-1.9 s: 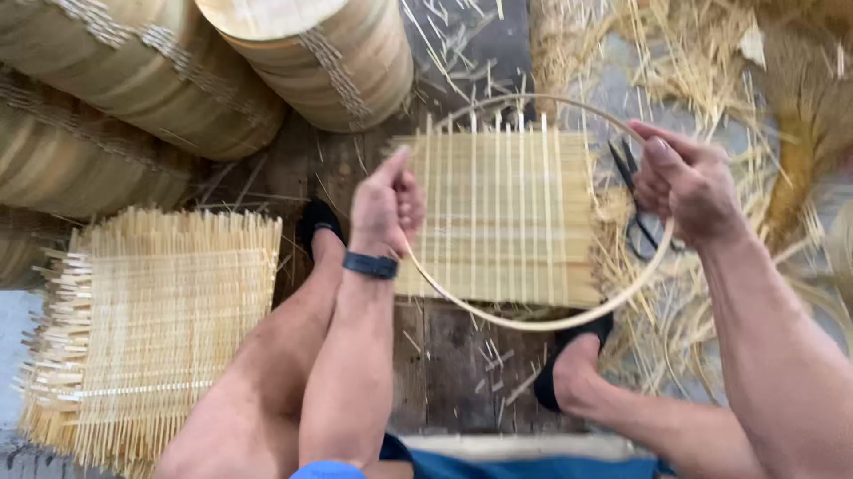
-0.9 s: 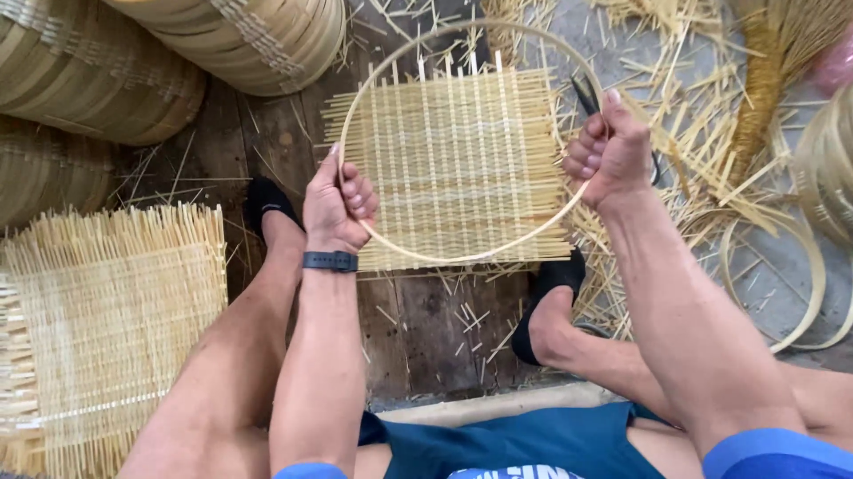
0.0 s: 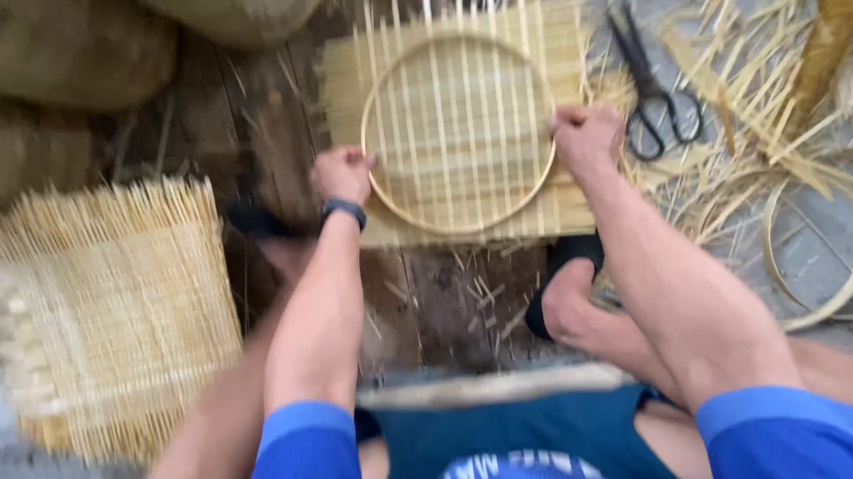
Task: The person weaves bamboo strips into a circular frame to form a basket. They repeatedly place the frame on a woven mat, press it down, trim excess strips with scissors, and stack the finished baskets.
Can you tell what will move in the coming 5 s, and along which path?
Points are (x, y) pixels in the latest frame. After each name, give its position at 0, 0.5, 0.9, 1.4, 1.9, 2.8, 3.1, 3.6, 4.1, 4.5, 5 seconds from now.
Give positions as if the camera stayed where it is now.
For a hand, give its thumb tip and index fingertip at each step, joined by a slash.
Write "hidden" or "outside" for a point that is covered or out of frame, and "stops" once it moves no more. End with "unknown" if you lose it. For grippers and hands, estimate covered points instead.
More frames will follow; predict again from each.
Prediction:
bamboo hoop: (458, 133) (464, 142) (468, 140) (476, 131) (474, 146) (479, 165) (469, 167) (464, 149) (467, 140) (478, 148) (482, 149)
woven bamboo mat: (458, 130) (458, 130) (458, 130) (460, 101) (471, 100) (481, 148) (470, 154) (463, 145) (467, 140) (478, 148) (482, 149)
left hand: (370, 153)/(359, 148) (378, 164)/(367, 159) (376, 162)/(366, 159) (451, 42)/(437, 15) (446, 52)/(454, 50) (454, 40)/(443, 65) (426, 37)/(420, 49) (381, 73)/(383, 94) (328, 143)/(312, 152) (384, 106)/(386, 147) (358, 118)/(391, 114)
right hand: (551, 117)/(558, 105) (554, 134)/(566, 126) (560, 136)/(564, 129) (439, 242)/(434, 187) (478, 82)/(474, 44) (523, 56)/(517, 62) (441, 41)/(442, 57) (447, 33)/(452, 5) (670, 164)/(671, 155) (556, 129)/(564, 145) (617, 132)/(592, 147)

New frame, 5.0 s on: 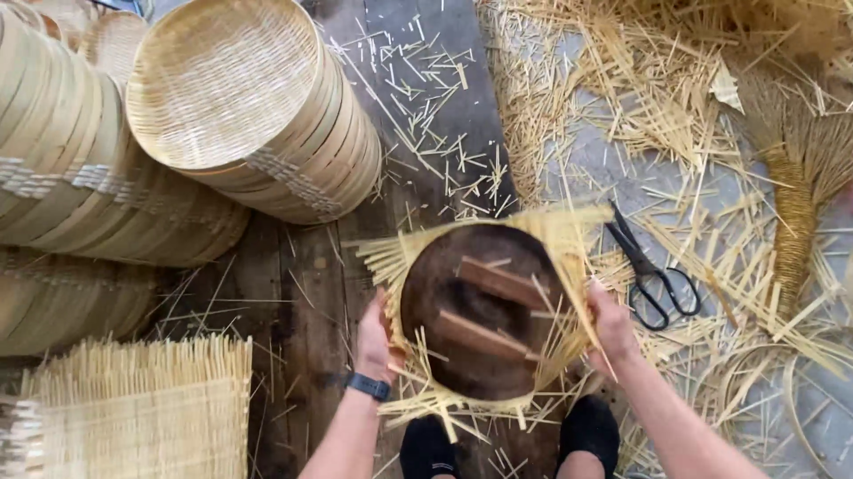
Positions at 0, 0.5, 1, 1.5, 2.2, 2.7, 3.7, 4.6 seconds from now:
bamboo hoop: (482, 311) (455, 314) (461, 322) (455, 330) (458, 341) (463, 337) (464, 343) (463, 336)
woven bamboo mat: (482, 311) (455, 314) (461, 322) (455, 330) (458, 341) (463, 337) (464, 343) (463, 336)
round dark wooden mold: (482, 311) (455, 314) (461, 322) (455, 331) (458, 341) (463, 337) (464, 343) (463, 336)
black scissors: (645, 269) (645, 269) (645, 269) (619, 285) (562, 305) (571, 294) stops
left hand: (377, 289)/(404, 282) (472, 333)/(410, 300) (464, 345)/(430, 296) (505, 359)/(452, 305) (492, 373)/(461, 305) (476, 386)/(476, 314) (453, 389)/(481, 347) (445, 384)/(466, 350)
right hand: (599, 297)/(580, 307) (460, 307)/(443, 259) (475, 304)/(470, 270) (619, 325)/(638, 306) (581, 316)/(595, 314) (596, 301)/(602, 300) (576, 309)/(598, 292) (579, 301)/(597, 296)

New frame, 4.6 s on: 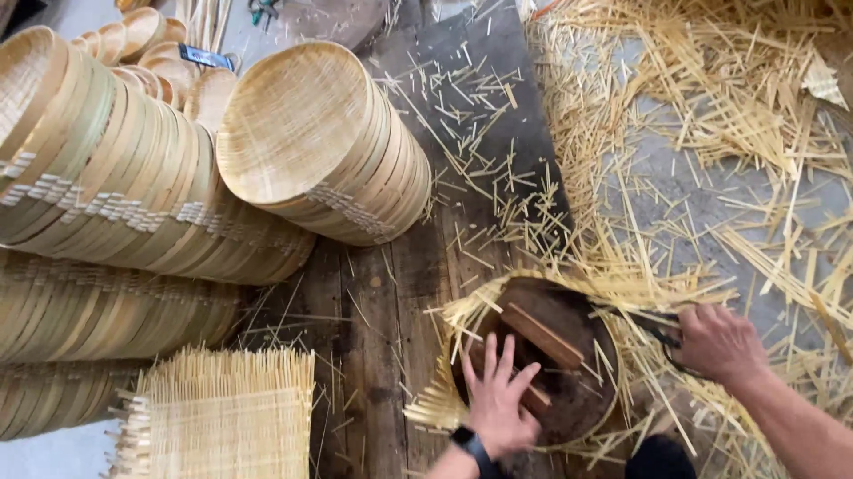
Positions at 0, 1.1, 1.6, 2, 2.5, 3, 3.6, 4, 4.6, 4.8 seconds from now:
bamboo hoop: (534, 362) (525, 366) (530, 371) (519, 349) (524, 342) (528, 334) (527, 346) (528, 351) (528, 358) (533, 360)
woven bamboo mat: (534, 362) (525, 366) (530, 371) (519, 349) (524, 342) (528, 334) (527, 346) hidden hidden hidden
round dark wooden mold: (534, 362) (525, 366) (530, 371) (519, 349) (524, 342) (528, 334) (527, 346) (528, 351) (528, 358) (533, 360)
black scissors: (656, 323) (622, 310) (617, 316) (632, 315) (622, 305) (640, 308) (620, 307) (632, 309) (593, 290) (589, 283)
left hand: (516, 409)/(538, 377) (575, 394)/(527, 332) (555, 413)/(549, 346) (519, 391)/(542, 342) (517, 387)/(548, 350) (521, 382)/(552, 350) (517, 392)/(549, 370) (513, 390)/(537, 387) (496, 402)/(526, 400) (497, 404)/(530, 398)
right hand: (667, 329)/(690, 324) (640, 334)/(667, 307) (649, 341)/(667, 323) (655, 329)/(669, 309) (639, 329)/(659, 312) (668, 324)/(687, 330) (636, 313)/(651, 290) (664, 327)/(673, 302) (631, 301)/(646, 284) (628, 291)/(653, 286)

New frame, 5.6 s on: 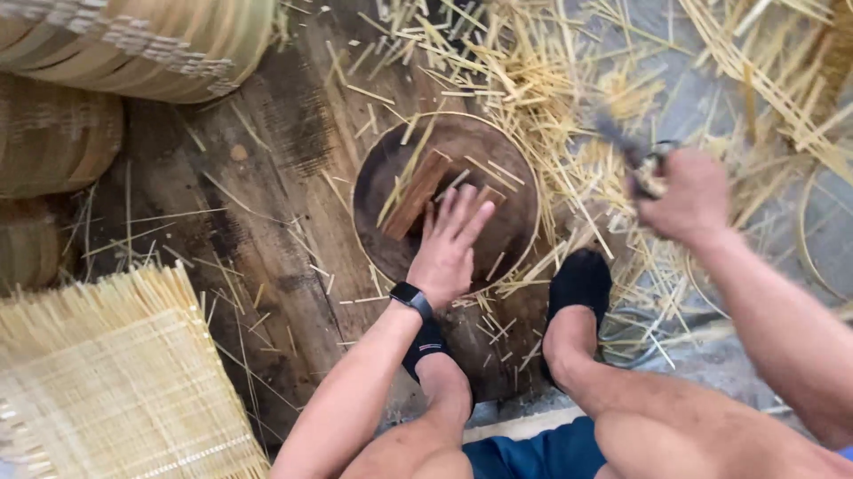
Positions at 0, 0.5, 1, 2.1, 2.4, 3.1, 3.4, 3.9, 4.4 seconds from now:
bamboo hoop: (446, 206) (457, 206) (463, 211) (460, 201) (458, 210) (464, 185) (458, 161) (450, 171) (448, 129)
round dark wooden mold: (446, 206) (454, 207) (460, 213) (461, 203) (460, 211) (467, 184) (460, 160) (452, 170) (469, 141)
black scissors: (632, 153) (577, 172) (592, 148) (601, 103) stops
left hand: (470, 255)/(491, 205) (488, 245)/(492, 188) (401, 137)/(387, 123) (371, 190)/(362, 185) (374, 202)/(363, 199) (395, 243)/(393, 250) (446, 260)/(443, 263) (371, 219)/(345, 218) (394, 192)/(374, 189)
right hand: (627, 185)/(661, 180) (581, 199)/(613, 187) (604, 182)/(621, 175) (553, 200)/(554, 205) (553, 206)/(557, 207) (551, 192)/(557, 200) (547, 205)/(557, 208) (539, 182)/(552, 168) (475, 167)/(487, 134)

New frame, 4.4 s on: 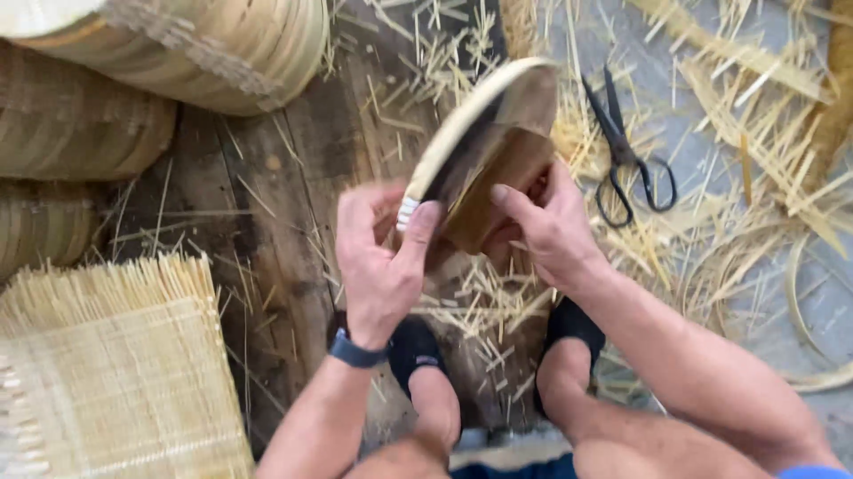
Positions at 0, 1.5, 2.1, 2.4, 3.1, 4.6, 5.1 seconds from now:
bamboo hoop: (477, 153) (435, 169) (462, 145) outside outside hidden hidden
woven bamboo mat: (469, 144) (435, 169) (462, 145) outside outside hidden hidden
round dark wooden mold: (490, 166) (459, 192) stops
woven bamboo mat: (113, 379) (113, 379) (113, 379) (113, 379) (113, 379) (51, 441) outside
left hand: (428, 204)/(407, 200) (351, 242)/(369, 224) (407, 245)/(422, 234) outside outside (98, 441)/(99, 433) outside
right hand: (498, 189)/(508, 161) (545, 266)/(538, 259) (542, 283)/(545, 267) (547, 285)/(549, 272) (551, 286)/(554, 273) (546, 274)/(545, 257) (546, 274)/(543, 258)

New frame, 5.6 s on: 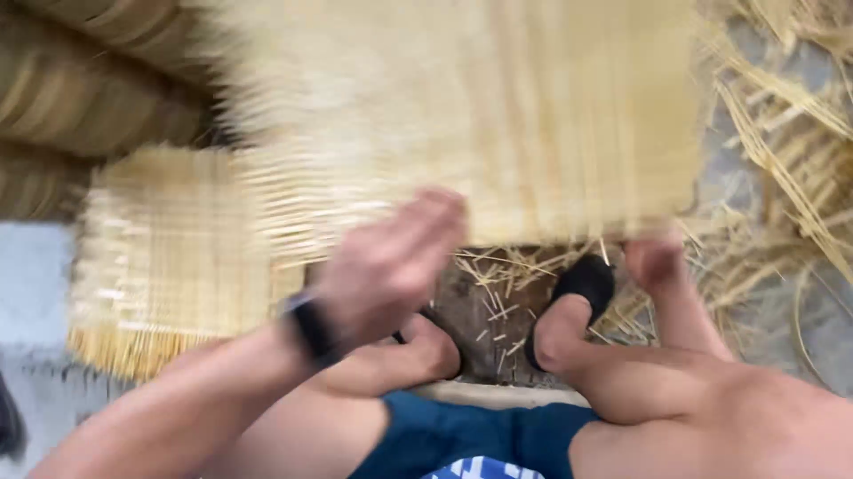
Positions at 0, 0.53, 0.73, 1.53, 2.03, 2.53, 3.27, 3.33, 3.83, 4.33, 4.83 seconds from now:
woven bamboo mat: (467, 113) (542, 156) (538, 149) (546, 156) (560, 151) stops
bamboo hoop: hidden hidden hidden (826, 327) outside outside outside outside outside (710, 85) (588, 160)
thin bamboo hoop: hidden hidden hidden hidden (824, 353) outside outside outside outside hidden hidden
left hand: (432, 246)/(450, 213) (477, 204)/(444, 172) (472, 202)/(439, 171) (508, 259)/(534, 209) (509, 257)/(534, 201) (504, 256)/(525, 199) (506, 247)/(528, 190) (508, 247)/(530, 188) (550, 218)/(533, 166) (507, 112)/(556, 125) (436, 133)/(449, 171)
right hand: (651, 211)/(632, 200) (615, 208)/(613, 201) (612, 210)/(612, 205) (621, 208)/(623, 205) (769, 362)/(816, 370) outside outside outside outside (787, 197)/(764, 202) (743, 130)/(678, 147)

